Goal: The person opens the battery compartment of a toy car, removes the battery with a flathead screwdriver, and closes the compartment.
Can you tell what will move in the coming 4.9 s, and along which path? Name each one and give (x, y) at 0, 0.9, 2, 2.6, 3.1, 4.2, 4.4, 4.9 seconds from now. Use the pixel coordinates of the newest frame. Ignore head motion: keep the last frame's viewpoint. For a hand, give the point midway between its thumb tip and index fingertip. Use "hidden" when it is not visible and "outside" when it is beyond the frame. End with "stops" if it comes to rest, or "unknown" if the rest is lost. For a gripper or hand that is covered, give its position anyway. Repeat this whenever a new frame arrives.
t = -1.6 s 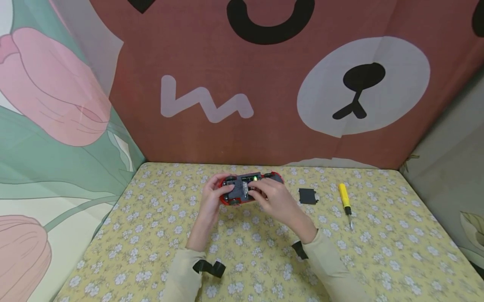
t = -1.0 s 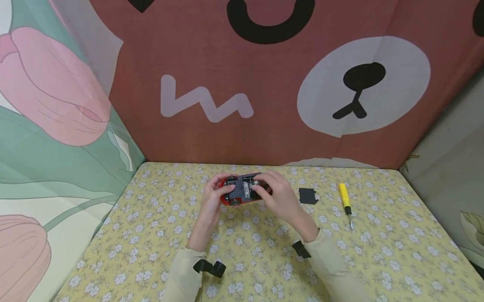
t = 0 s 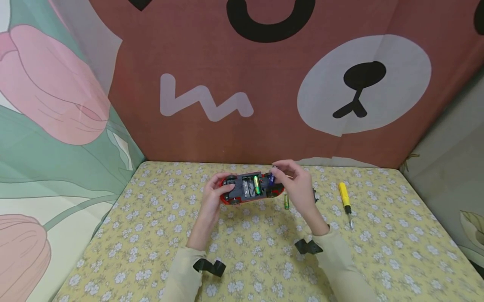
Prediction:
blue battery: (271, 180) (282, 175) (290, 172) (295, 171) (295, 173) (297, 181) (296, 184) (295, 192)
right hand: (274, 168) (284, 163) (293, 161) (298, 160) (298, 163) (300, 171) (299, 175) (297, 182)

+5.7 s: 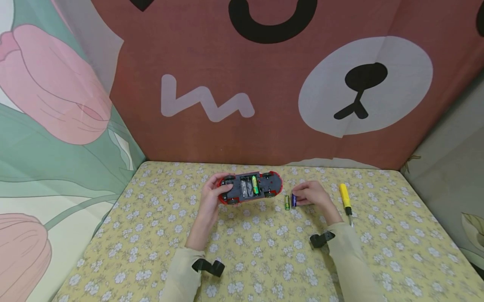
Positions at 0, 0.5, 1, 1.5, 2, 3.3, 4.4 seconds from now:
right hand: (295, 192) (295, 193) (294, 195) (293, 196) (295, 189) (290, 172) (276, 176)

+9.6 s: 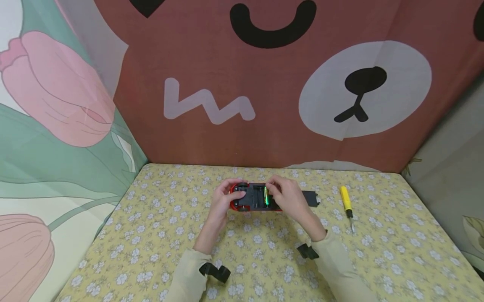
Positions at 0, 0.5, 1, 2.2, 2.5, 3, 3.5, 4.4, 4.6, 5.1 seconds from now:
green battery: (266, 195) (266, 194) (266, 191) (290, 182) (292, 182) (295, 185) (297, 188) (299, 193) (299, 196) (299, 201)
right hand: (268, 188) (267, 190) (268, 185) (291, 174) (294, 174) (297, 177) (299, 178) (301, 185) (302, 187) (301, 193)

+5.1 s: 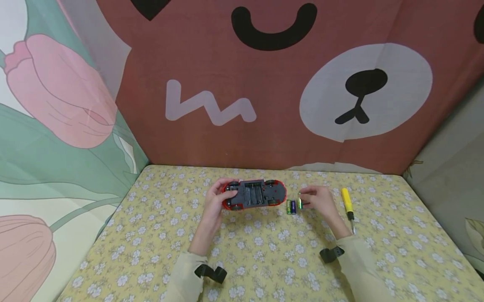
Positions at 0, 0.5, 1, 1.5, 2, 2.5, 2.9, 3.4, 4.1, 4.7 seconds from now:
black battery cover: (308, 203) (308, 203) (308, 203) (308, 203) (308, 203) (310, 199) (310, 199) (311, 200) (312, 187) (304, 176)
right hand: (302, 194) (301, 199) (301, 201) (303, 199) (317, 193) (319, 196) (318, 198) (318, 199) (318, 184) (314, 171)

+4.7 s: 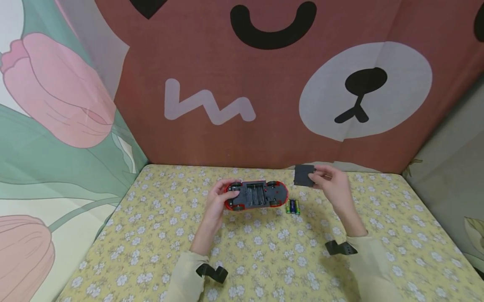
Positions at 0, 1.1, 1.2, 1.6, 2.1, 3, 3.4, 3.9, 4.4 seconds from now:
black battery cover: (304, 175) (267, 190) (264, 191) (261, 193) (260, 194) (260, 192) (260, 188) stops
right hand: (314, 170) (274, 183) (272, 184) (268, 186) (267, 188) (269, 185) (275, 177) (274, 179) (273, 180)

